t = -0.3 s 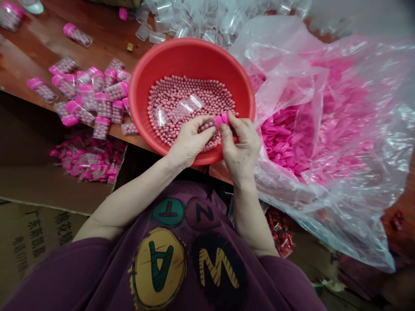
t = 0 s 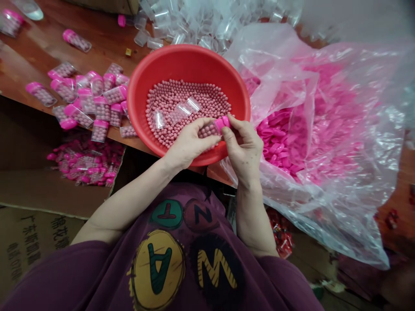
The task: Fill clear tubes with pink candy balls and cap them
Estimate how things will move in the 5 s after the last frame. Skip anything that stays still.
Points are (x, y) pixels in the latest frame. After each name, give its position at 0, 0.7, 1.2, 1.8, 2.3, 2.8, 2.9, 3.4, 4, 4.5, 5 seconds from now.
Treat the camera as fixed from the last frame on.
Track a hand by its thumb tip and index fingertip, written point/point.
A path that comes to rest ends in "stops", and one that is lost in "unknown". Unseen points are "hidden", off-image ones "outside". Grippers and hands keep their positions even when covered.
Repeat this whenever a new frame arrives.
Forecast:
candy-filled clear tube with pink cap: (215, 127) (215, 132) (215, 133) (215, 131) (187, 110) (107, 105) stops
clear plastic tube: (182, 111) (182, 111) (182, 111) (182, 111) (188, 110) (192, 110) (193, 110) (211, 127) (214, 121) (203, 128) (198, 130)
clear plastic tube: (193, 105) (193, 105) (193, 105) (193, 105) (195, 105) (197, 104) (201, 106) (204, 116) (209, 133) (198, 142) (191, 141)
pink plastic cap: hidden hidden hidden hidden hidden hidden hidden hidden hidden (220, 115) (210, 124)
left hand: (223, 136)/(220, 125) (215, 142)/(212, 139) (220, 144)/(215, 139) (226, 136)/(221, 132) (190, 102)/(189, 105) unknown
right hand: (223, 127)/(221, 116) (218, 138)/(216, 118) (227, 136)/(216, 127) (207, 142)/(213, 119) (211, 132)/(225, 99) (199, 107)/(194, 104) (205, 109)/(200, 107) (227, 143)/(221, 135) (267, 131)/(269, 130) (219, 117)/(222, 116) (212, 125)/(210, 126)

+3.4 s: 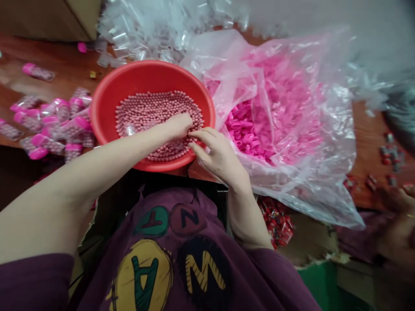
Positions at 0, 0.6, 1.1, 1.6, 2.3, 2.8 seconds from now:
clear plastic tube: (187, 130) (181, 124) (167, 133) (164, 136) (169, 132) (166, 132)
clear plastic tube: (174, 121) (178, 135) (164, 146) (159, 147) (165, 143) hidden
pink plastic cap: hidden hidden (176, 118) (173, 128) (185, 121) (169, 123)
left hand: (185, 130)/(185, 130) (186, 112)/(187, 116) (171, 136)/(172, 133) (167, 131)/(169, 134) (171, 128)/(174, 129) (175, 128)/(175, 130)
right hand: (194, 142)/(188, 136) (236, 125)/(238, 123) (173, 120)/(181, 118) (174, 128)/(174, 129) (186, 121)/(181, 124) (173, 121)/(170, 124)

